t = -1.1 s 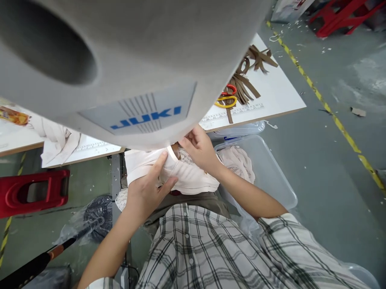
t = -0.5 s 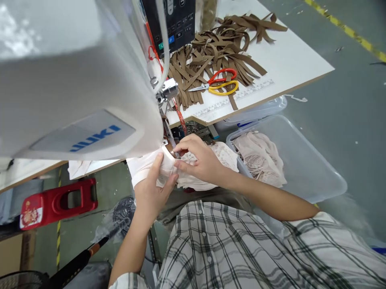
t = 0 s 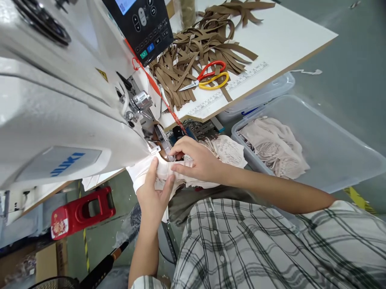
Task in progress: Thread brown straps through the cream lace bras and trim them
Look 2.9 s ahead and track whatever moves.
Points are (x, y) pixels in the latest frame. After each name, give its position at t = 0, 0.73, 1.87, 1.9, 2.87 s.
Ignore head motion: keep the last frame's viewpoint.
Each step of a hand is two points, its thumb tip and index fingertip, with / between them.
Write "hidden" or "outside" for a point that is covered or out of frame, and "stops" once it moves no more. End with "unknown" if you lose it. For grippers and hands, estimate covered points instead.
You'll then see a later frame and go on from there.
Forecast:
cream lace bra with brown straps: (181, 169) (192, 170) (192, 184) (192, 184) (217, 158)
left hand: (171, 176)/(155, 160) (213, 205)/(181, 178) (187, 205)/(194, 213) (186, 204)/(193, 213) (201, 181)/(198, 167)
right hand: (172, 169)/(170, 156) (187, 172)/(186, 175) (199, 200)/(200, 200) (199, 201)/(199, 199) unknown

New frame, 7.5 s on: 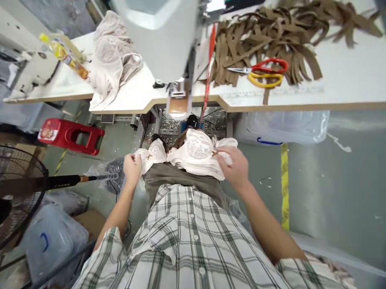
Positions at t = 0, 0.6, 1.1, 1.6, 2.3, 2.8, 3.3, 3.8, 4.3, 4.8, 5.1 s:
cream lace bra with brown straps: (205, 153) (173, 171) (206, 156) (207, 156) (210, 150) (210, 140) (208, 138) (209, 138) (210, 135) (211, 134) (205, 143)
left hand: (145, 157)/(144, 157) (158, 171)/(154, 162) (222, 166)/(214, 174) (193, 167)/(187, 172) (179, 136)/(177, 137) (203, 143)/(201, 144) (190, 141)/(195, 143) (186, 144)/(191, 145) (195, 135)/(193, 137) (188, 132)/(189, 135) (187, 130)/(190, 132)
right hand: (219, 157)/(218, 152) (158, 174)/(158, 168) (244, 186)/(233, 172) (264, 144)/(255, 150) outside/(366, 127) (207, 146)/(207, 152) (199, 150)/(197, 153) (192, 153)/(190, 157) (195, 141)/(192, 144) (193, 137)/(187, 139) (204, 127)/(200, 132)

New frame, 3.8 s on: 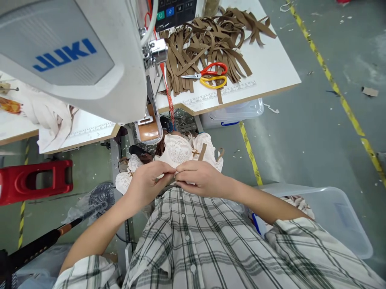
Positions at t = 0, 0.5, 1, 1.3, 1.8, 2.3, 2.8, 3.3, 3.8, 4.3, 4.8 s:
cream lace bra with brown straps: (187, 154) (188, 152) (188, 151) (186, 161) (185, 158) (182, 157) (177, 160) (175, 157) (169, 155) (173, 154) (176, 152)
left hand: (171, 174)/(176, 174) (175, 162)/(174, 164) (168, 162)/(170, 164) (167, 162)/(170, 162) (169, 166)/(173, 166) (167, 163)/(167, 165) (139, 148)/(148, 141) (137, 146)/(149, 140) (136, 144)/(145, 139) (141, 142)/(145, 134) (142, 140)/(144, 134)
right hand: (179, 181)/(178, 185) (178, 169)/(176, 174) (175, 167)/(170, 171) (182, 154)/(180, 159) (179, 162)/(181, 168) (174, 164)/(174, 167) (151, 135)/(161, 134) (150, 134)/(156, 135) (157, 142)/(157, 121) unknown

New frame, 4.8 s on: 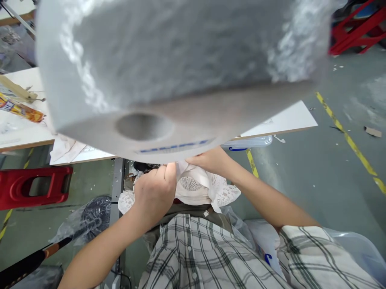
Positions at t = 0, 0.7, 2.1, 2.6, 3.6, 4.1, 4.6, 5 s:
cream lace bra with brown straps: (199, 185) (198, 185) (178, 203) (176, 208) (183, 203) (184, 207) (187, 206) (189, 206)
left hand: (168, 171)/(171, 164) (170, 171)/(174, 168) (111, 214)/(113, 211) (99, 240)/(108, 236) (154, 219)/(157, 221) (158, 197)/(154, 203) (168, 200)/(173, 203) (169, 199)/(174, 200)
right hand: (185, 153)/(175, 150) (184, 152)/(174, 148) (183, 190)/(183, 178) (167, 193)/(166, 194) (173, 224)/(167, 214) (178, 199)/(179, 196) (176, 203)/(172, 196) (174, 198)/(174, 197)

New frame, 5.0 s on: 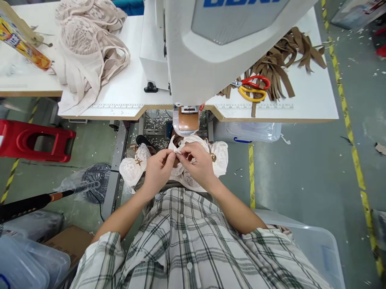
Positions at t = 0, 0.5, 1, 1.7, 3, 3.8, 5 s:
cream lace bra with brown straps: (192, 163) (192, 162) (206, 157) (192, 163) (190, 158) (184, 167) (202, 141)
red and yellow handled scissors: (251, 88) (251, 88) (251, 88) (223, 165) (193, 165) (246, 84) (246, 84)
left hand: (174, 154)/(178, 157) (177, 153)/(179, 158) (179, 149)/(176, 158) (172, 145)/(176, 151) (171, 146)/(172, 156) (159, 146)/(159, 151) (182, 125)/(184, 119)
right hand: (179, 154)/(179, 155) (183, 154)/(179, 151) (242, 104)/(234, 93) (225, 168)/(225, 153) (195, 170)/(190, 158) (201, 149)/(197, 144) (193, 98)/(195, 100)

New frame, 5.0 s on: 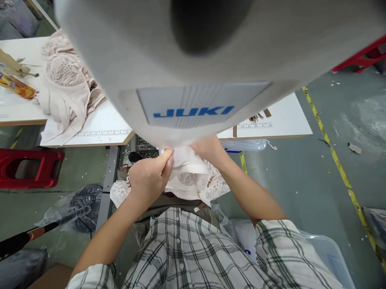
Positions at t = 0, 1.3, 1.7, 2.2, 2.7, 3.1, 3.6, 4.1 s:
cream lace bra with brown straps: (190, 175) (190, 175) (187, 174) (183, 175) (181, 177) (188, 190) (188, 192) (184, 200)
left hand: (169, 160)/(171, 151) (166, 157)/(167, 152) (162, 157)/(164, 152) (156, 156)/(160, 153) (155, 158)/(160, 153) (166, 176)/(167, 167) (173, 195)/(174, 197) (148, 203)/(153, 211)
right hand: (178, 132)/(180, 133) (178, 131)/(176, 133) (183, 136)/(178, 135) (182, 139)/(180, 139) (188, 145)/(186, 147) (189, 171)/(189, 171) (184, 221)/(193, 227) (217, 194)/(220, 181)

